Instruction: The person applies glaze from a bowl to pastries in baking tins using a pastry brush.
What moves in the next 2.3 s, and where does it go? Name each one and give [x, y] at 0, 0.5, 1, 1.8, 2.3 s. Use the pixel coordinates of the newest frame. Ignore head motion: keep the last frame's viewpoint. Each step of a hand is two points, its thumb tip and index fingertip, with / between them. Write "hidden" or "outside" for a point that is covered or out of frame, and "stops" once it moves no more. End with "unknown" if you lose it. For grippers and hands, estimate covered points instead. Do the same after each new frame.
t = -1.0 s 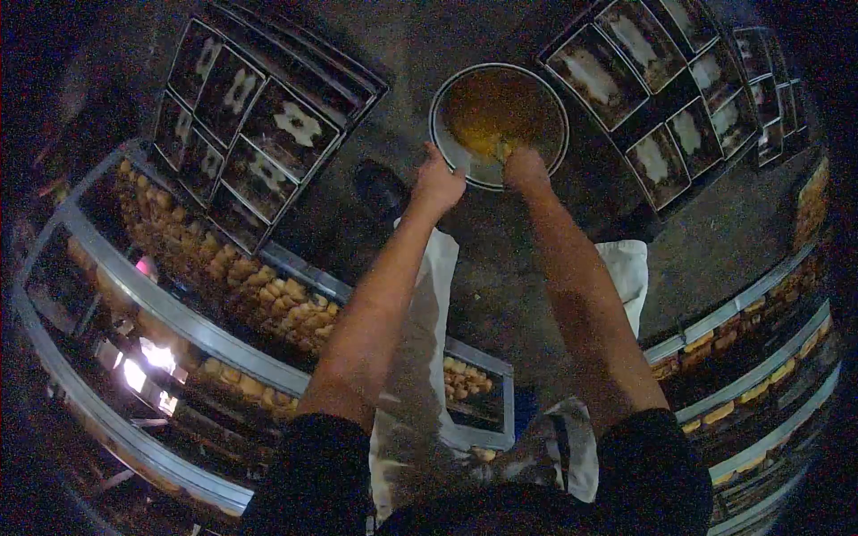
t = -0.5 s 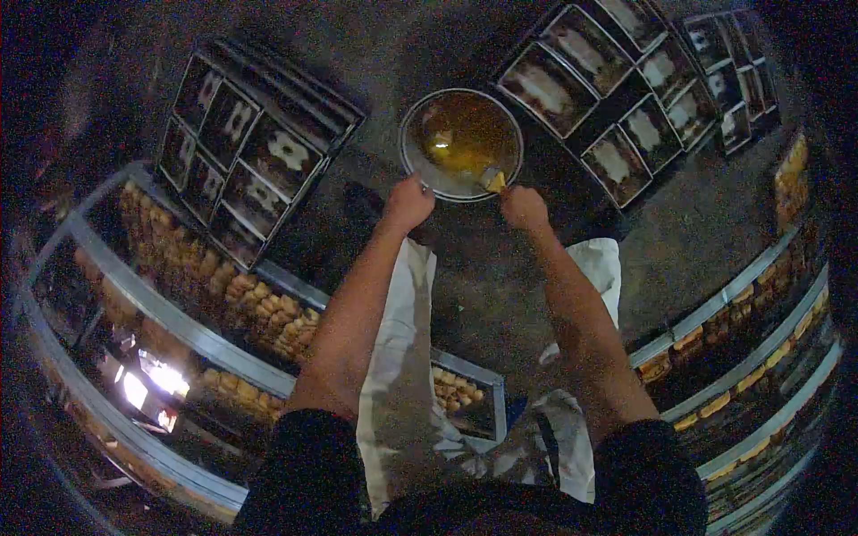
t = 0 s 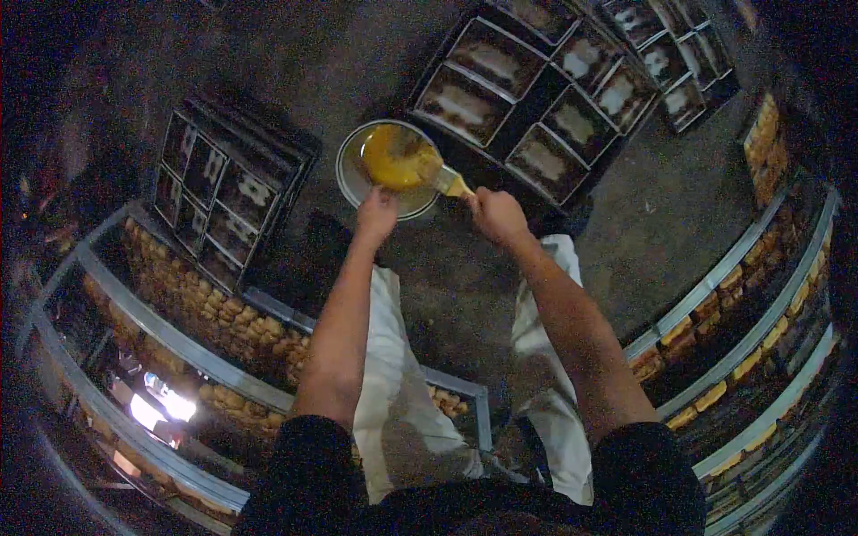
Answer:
pastry brush with yellow handle: [450, 182] [471, 103] [487, 105] hidden hidden
left hand: [392, 198]/[383, 188] [430, 135]/[417, 113] [417, 97]/[415, 78] stops
right hand: [470, 197]/[483, 203] [488, 113]/[503, 126] [503, 110]/[515, 105] [465, 85]/[468, 80] [488, 111]/[492, 106]

